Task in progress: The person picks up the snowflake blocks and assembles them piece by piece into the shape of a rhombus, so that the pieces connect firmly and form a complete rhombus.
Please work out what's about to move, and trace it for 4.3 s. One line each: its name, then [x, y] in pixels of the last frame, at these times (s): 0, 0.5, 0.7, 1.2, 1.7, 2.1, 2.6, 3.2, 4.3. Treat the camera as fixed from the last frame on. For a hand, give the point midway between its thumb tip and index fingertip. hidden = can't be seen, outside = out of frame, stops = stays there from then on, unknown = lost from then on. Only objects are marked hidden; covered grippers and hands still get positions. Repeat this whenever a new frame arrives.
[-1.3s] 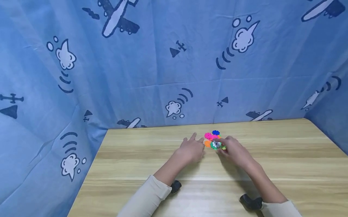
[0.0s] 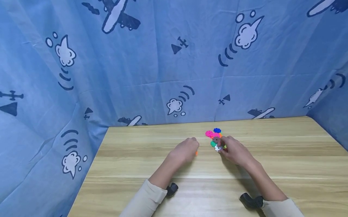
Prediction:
orange snowflake block: [197, 153] [191, 154] [192, 151] [196, 147] [197, 143] [197, 142] [200, 143] stops
white snowflake block: [217, 148] [217, 148] [216, 148] [213, 145] [211, 142] [211, 142] [211, 142] [210, 142] [207, 142]
left hand: [198, 152] [192, 153] [195, 149] [202, 145] [203, 142] [203, 141] [206, 142] stops
right hand: [224, 150] [224, 148] [223, 148] [219, 145] [217, 142] [218, 142] [218, 143] [216, 144] [214, 144]

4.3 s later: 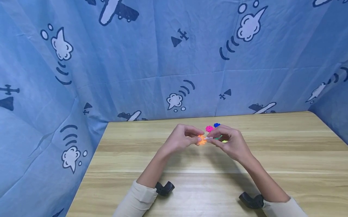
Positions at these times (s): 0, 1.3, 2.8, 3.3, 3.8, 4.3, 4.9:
white snowflake block: [207, 138] [200, 132] [202, 131] [203, 132] stops
red snowflake block: hidden [226, 144] [226, 137] [223, 135] [219, 135] [215, 136] [212, 136]
right hand: [214, 140] [229, 146] [230, 139] [227, 136] [225, 136] [220, 137] [217, 137]

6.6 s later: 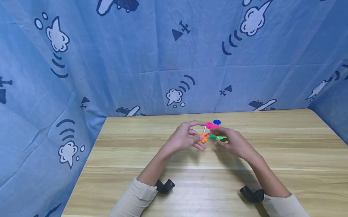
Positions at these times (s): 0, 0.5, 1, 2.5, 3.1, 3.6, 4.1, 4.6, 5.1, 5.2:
light green snowflake block: [220, 138] [220, 138] [220, 140] [221, 133] [218, 127] [216, 126] [214, 128] [213, 130] stops
right hand: [218, 137] [221, 143] [225, 145] [227, 133] [223, 127] [222, 127] [221, 127] [220, 128] stops

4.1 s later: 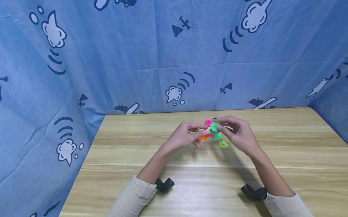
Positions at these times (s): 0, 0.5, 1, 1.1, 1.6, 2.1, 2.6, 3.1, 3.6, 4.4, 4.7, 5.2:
orange snowflake block: [203, 138] [203, 139] [201, 138] [200, 136] [198, 134] [199, 135] [198, 136] [200, 133] [205, 137] [205, 132] stops
white snowflake block: [208, 130] [208, 132] [207, 133] [206, 134] [206, 134] [206, 135] [206, 136] [207, 132] [208, 129] [207, 124] [205, 124] [199, 124]
light green snowflake block: [214, 127] [213, 129] [212, 131] [211, 131] [211, 132] [211, 132] [210, 132] [212, 129] [212, 125] [210, 118] [209, 117] [198, 118]
yellow-green snowflake block: [223, 145] [223, 145] [223, 145] [223, 145] [223, 145] [223, 145] [223, 145] [223, 145] [223, 145] [222, 145] [221, 137] [222, 128]
right hand: [221, 125] [220, 126] [219, 127] [219, 128] [218, 129] [219, 130] [218, 132] [219, 131] [223, 138] [226, 147] [226, 139] [226, 128]

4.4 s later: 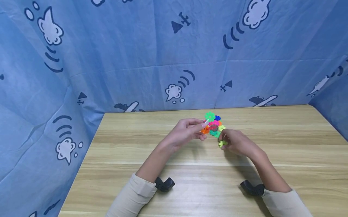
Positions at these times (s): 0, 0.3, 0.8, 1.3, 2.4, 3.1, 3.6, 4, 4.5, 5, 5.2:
orange snowflake block: [205, 131] [205, 130] [205, 130] [204, 131] hidden [198, 128] [198, 127] [196, 126] [203, 131] stops
white snowflake block: [207, 123] [205, 122] [199, 122] [197, 123] [199, 126] [202, 128] [202, 126] [198, 122] stops
light green snowflake block: [210, 117] [209, 116] [198, 117] [197, 119] [200, 122] [203, 123] [203, 121] [198, 116] stops
yellow-green snowflake block: [222, 143] [222, 136] [222, 127] [220, 125] [214, 128] [214, 127] [213, 126] [209, 119] stops
right hand: [226, 145] [226, 137] [226, 127] [224, 126] [218, 130] [219, 130] [217, 125] [220, 127] [217, 138] [223, 140] [223, 140]

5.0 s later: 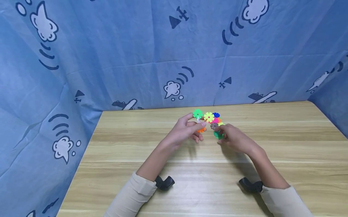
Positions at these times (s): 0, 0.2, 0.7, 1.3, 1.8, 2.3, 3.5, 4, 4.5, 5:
orange snowflake block: [201, 130] [202, 130] [201, 131] [200, 133] [200, 133] [198, 134] [198, 137] [198, 140] stops
white snowflake block: [198, 120] [198, 120] [198, 121] [198, 123] [199, 123] hidden [201, 130] [201, 132] stops
red snowflake block: hidden hidden hidden [204, 123] hidden hidden [205, 137] stops
light green snowflake block: [198, 114] [198, 114] [198, 116] [198, 117] [199, 118] [200, 119] [205, 125] stops
yellow-green snowflake block: [209, 117] [209, 118] [209, 119] [208, 120] [208, 122] [209, 125] [211, 136] stops
green snowflake block: [220, 136] [220, 135] [220, 135] [220, 134] [220, 131] [219, 123] [214, 123] [212, 124] [210, 126] [209, 126]
teal snowflake block: [216, 134] [217, 135] [216, 136] [199, 141] [199, 141] [199, 141] hidden hidden hidden hidden
left hand: [212, 121] [212, 121] [212, 122] [212, 123] [212, 125] [212, 124] [210, 126] [210, 128] [208, 129] [208, 129]
right hand: [222, 138] [223, 137] [223, 136] [223, 135] [224, 132] [224, 125] [220, 124] [220, 127] stops

